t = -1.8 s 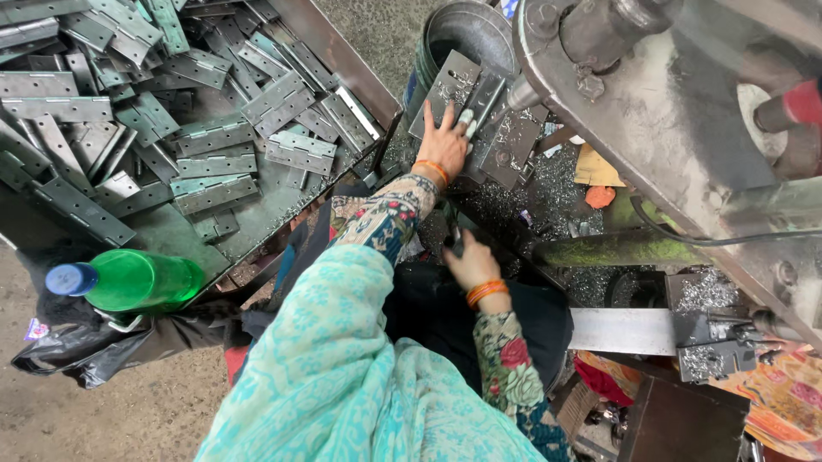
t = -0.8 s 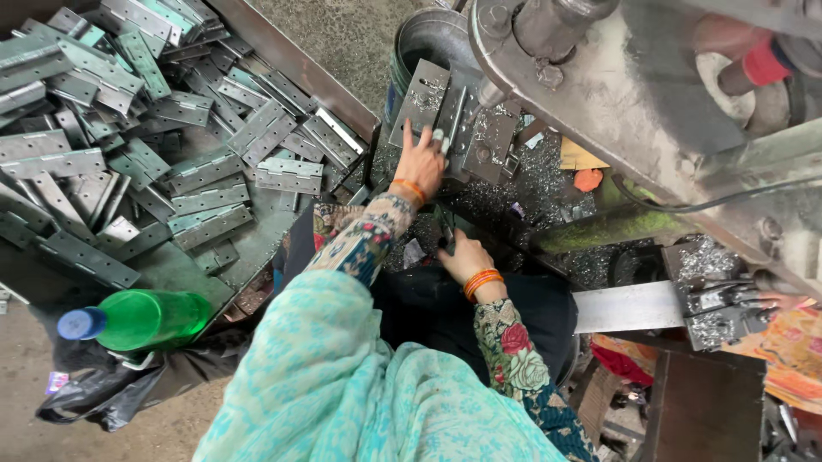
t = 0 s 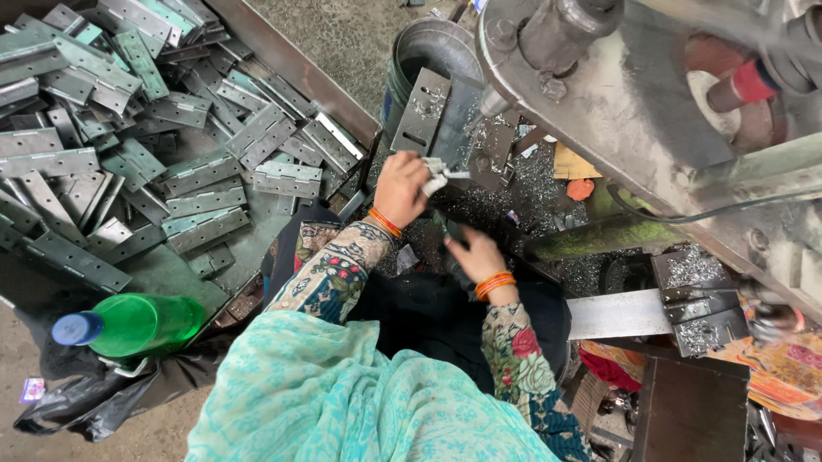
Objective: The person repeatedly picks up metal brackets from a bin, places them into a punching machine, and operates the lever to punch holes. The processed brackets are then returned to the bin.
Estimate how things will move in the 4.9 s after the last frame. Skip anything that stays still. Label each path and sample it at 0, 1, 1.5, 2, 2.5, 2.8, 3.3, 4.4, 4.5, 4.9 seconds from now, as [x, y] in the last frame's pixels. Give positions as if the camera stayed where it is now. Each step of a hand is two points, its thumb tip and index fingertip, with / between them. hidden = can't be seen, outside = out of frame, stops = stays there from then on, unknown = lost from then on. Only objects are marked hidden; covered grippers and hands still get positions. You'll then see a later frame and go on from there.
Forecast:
dark metal machine lever: [452, 231] [452, 214] [437, 246] [433, 253] [439, 231] [431, 248] [440, 232] [426, 214] [427, 212] [434, 211]
steel hinge bracket: [446, 175] [447, 142] [452, 137] [452, 126] [451, 114] [454, 107] [456, 100] [461, 90] stops
left hand: [435, 185]/[426, 176] [437, 183]/[434, 168] [439, 175]/[436, 162] [443, 160]/[439, 152] [441, 150]/[438, 147] [444, 146]/[441, 141] [448, 138]/[443, 129] [289, 178]/[293, 162] [297, 169]/[302, 155] [291, 201]/[273, 173]
right hand: [446, 238]/[458, 222] [449, 217]/[459, 191] [428, 279]/[447, 248] [423, 278]/[445, 251] [435, 254]/[451, 237] [423, 270]/[441, 247] [436, 254]/[452, 234] [435, 248]/[451, 224] stops

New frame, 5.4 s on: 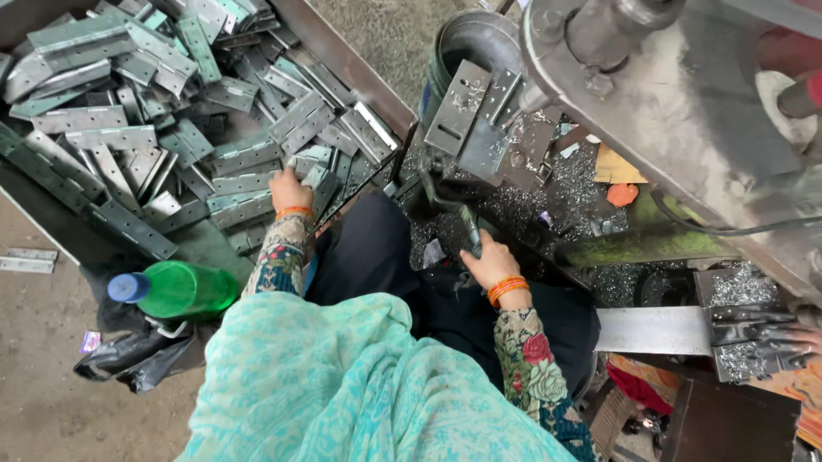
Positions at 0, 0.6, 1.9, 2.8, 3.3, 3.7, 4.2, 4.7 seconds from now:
dark metal machine lever: [466, 221] [464, 223] [470, 234] [461, 251] [472, 232] [473, 238] [469, 246] [474, 230]
steel hinge bracket: [315, 180] [306, 184] [494, 140] [488, 127] [480, 128] [489, 123] stops
left hand: [304, 185]/[294, 165] [306, 207]/[284, 182] [457, 188]/[481, 176] [480, 190]/[490, 176] [467, 173]/[466, 167] [474, 164]/[473, 155] [474, 161]/[473, 155] [468, 169]/[466, 168]
right hand: [462, 257]/[478, 236] [458, 257]/[477, 234] [459, 261]/[482, 238] [451, 276]/[471, 247] [467, 258]/[482, 236] [463, 265]/[482, 243] [458, 268]/[477, 245] [464, 256]/[481, 235]

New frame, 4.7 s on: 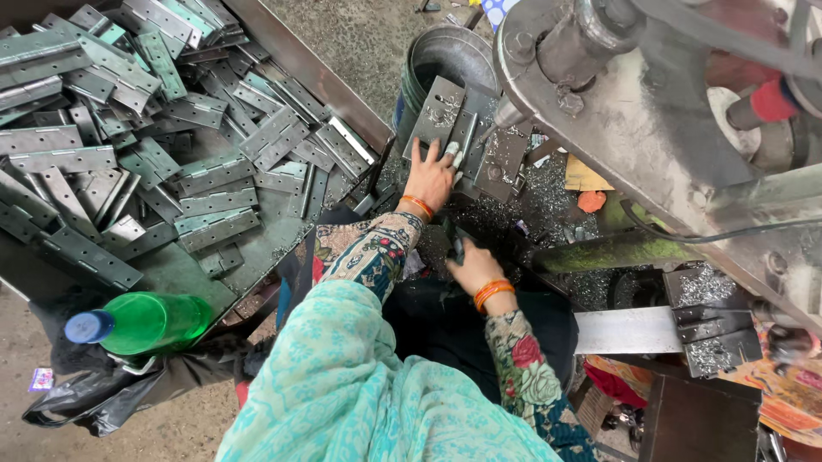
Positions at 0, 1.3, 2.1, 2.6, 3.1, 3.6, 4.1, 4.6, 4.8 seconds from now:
dark metal machine lever: [455, 237] [446, 253] [445, 257] [452, 236] [449, 239] [453, 234] [453, 234] [447, 261] [448, 257]
steel hinge bracket: [465, 139] [472, 120] [481, 108] [456, 152] [458, 167] [474, 186] [462, 161] [467, 154] [468, 150]
left hand: [446, 177]/[444, 176] [457, 165]/[452, 159] [466, 145]/[459, 140] [439, 196]/[436, 186] [439, 194]/[446, 181] [451, 174]/[453, 164] [448, 200]/[446, 174] [450, 191]/[445, 176] [443, 191]/[446, 174]
right hand: [446, 264]/[462, 242] [438, 278]/[454, 253] [436, 278]/[455, 258] [442, 262]/[458, 245] [441, 262]/[460, 247] [499, 200]/[507, 192] [459, 206]/[461, 183] [435, 288]/[458, 259] [435, 289]/[456, 262]

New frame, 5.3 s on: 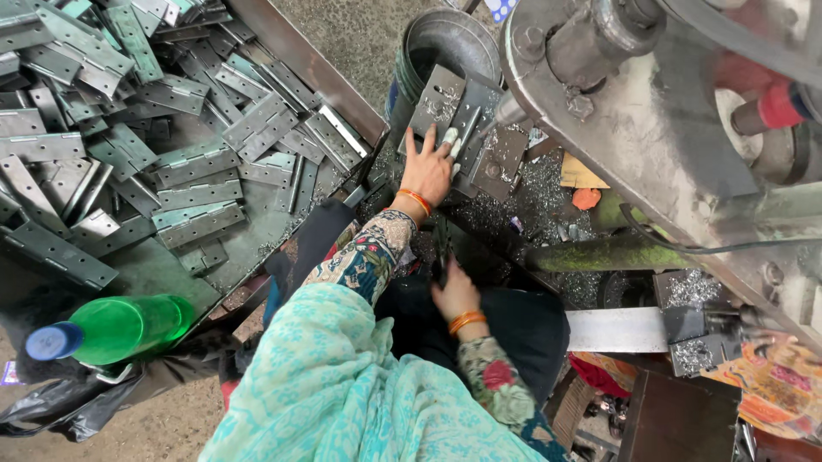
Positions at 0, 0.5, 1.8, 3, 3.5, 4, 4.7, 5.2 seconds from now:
dark metal machine lever: [441, 253] [445, 238] [437, 248] [434, 223] [435, 225] [448, 235] [446, 244] [441, 245]
steel hinge bracket: [467, 132] [463, 124] [478, 89] stops
steel hinge bracket: [261, 127] [261, 127] [261, 127] [259, 118] [255, 151] [466, 160] [462, 140] [460, 136]
left hand: [447, 168]/[444, 161] [445, 164]/[444, 159] [456, 140]/[445, 132] [253, 145]/[241, 122] [257, 163]/[233, 151] [435, 177]/[454, 161] [441, 175]/[440, 164] [451, 168]/[446, 157]
right hand: [428, 277]/[450, 248] [439, 264]/[455, 242] [427, 270]/[446, 253] [438, 262]/[453, 235] [435, 261]/[451, 235] [438, 260]/[452, 242] [434, 270]/[454, 243] [430, 273]/[450, 244]

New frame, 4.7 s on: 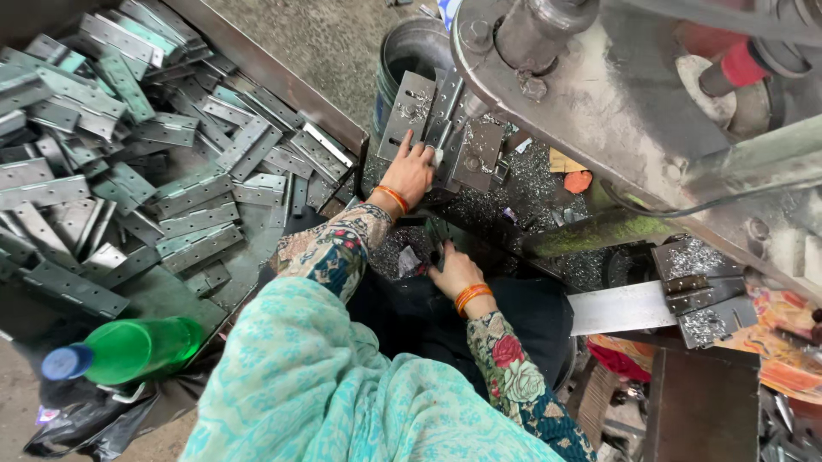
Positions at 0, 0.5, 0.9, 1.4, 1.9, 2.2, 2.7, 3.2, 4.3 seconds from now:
steel hinge bracket: [439, 141] [438, 139] [444, 127] [446, 117] [453, 110] [450, 101] [451, 102] [433, 155] [440, 161]
left hand: [426, 178]/[425, 168] [434, 170]/[429, 160] [444, 162]/[436, 155] [439, 157]/[440, 149] [444, 157]/[441, 147] [443, 141]/[438, 128] [441, 144]/[437, 129] [423, 197]/[418, 190] [417, 146]/[413, 121]
right hand: [430, 271]/[448, 243] [427, 274]/[444, 244] [423, 281]/[442, 252] [439, 263]/[454, 240] [425, 277]/[443, 250] [438, 261]/[452, 234] [422, 281]/[440, 252] [435, 264]/[448, 239] [461, 198]/[461, 183]

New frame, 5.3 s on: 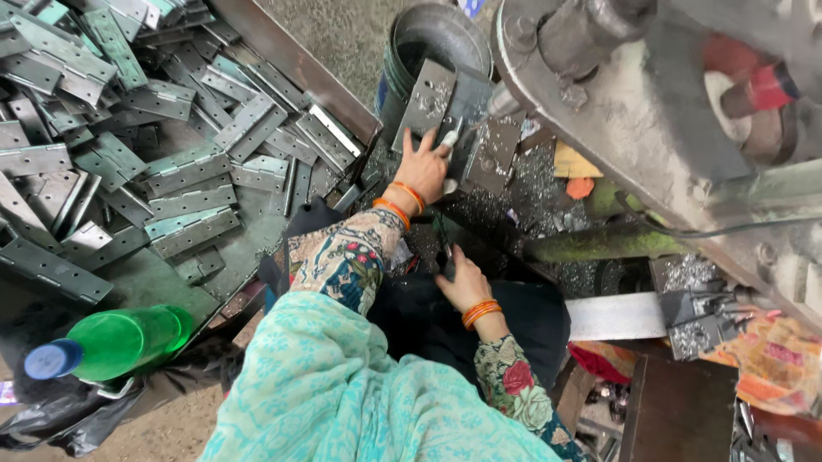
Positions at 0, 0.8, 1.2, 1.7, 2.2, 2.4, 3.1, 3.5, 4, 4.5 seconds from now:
dark metal machine lever: [446, 249] [446, 245] [441, 249] [452, 227] [439, 246] [449, 229] [440, 238] [432, 215] [436, 210] [441, 210]
steel hinge bracket: [456, 144] [460, 136] [464, 121] [468, 110] [467, 107] [468, 99] [470, 88] stops
steel hinge bracket: [187, 169] [187, 169] [187, 169] [187, 169] [187, 169] [187, 169] [187, 169] [187, 169] [197, 159] [251, 165]
left hand: [444, 179]/[442, 161] [440, 174]/[439, 165] [456, 154]/[450, 142] [457, 150]/[453, 145] [458, 157]/[454, 141] [455, 152]/[450, 139] [438, 142]/[430, 122] [268, 188]/[262, 174] [235, 170]/[195, 133] [252, 196]/[233, 169]
right hand: [439, 270]/[457, 237] [437, 276]/[456, 243] [434, 275]/[454, 247] [448, 254]/[465, 226] [431, 271]/[449, 245] [442, 256]/[458, 230] [437, 266]/[451, 237] [442, 250]/[456, 226] stops

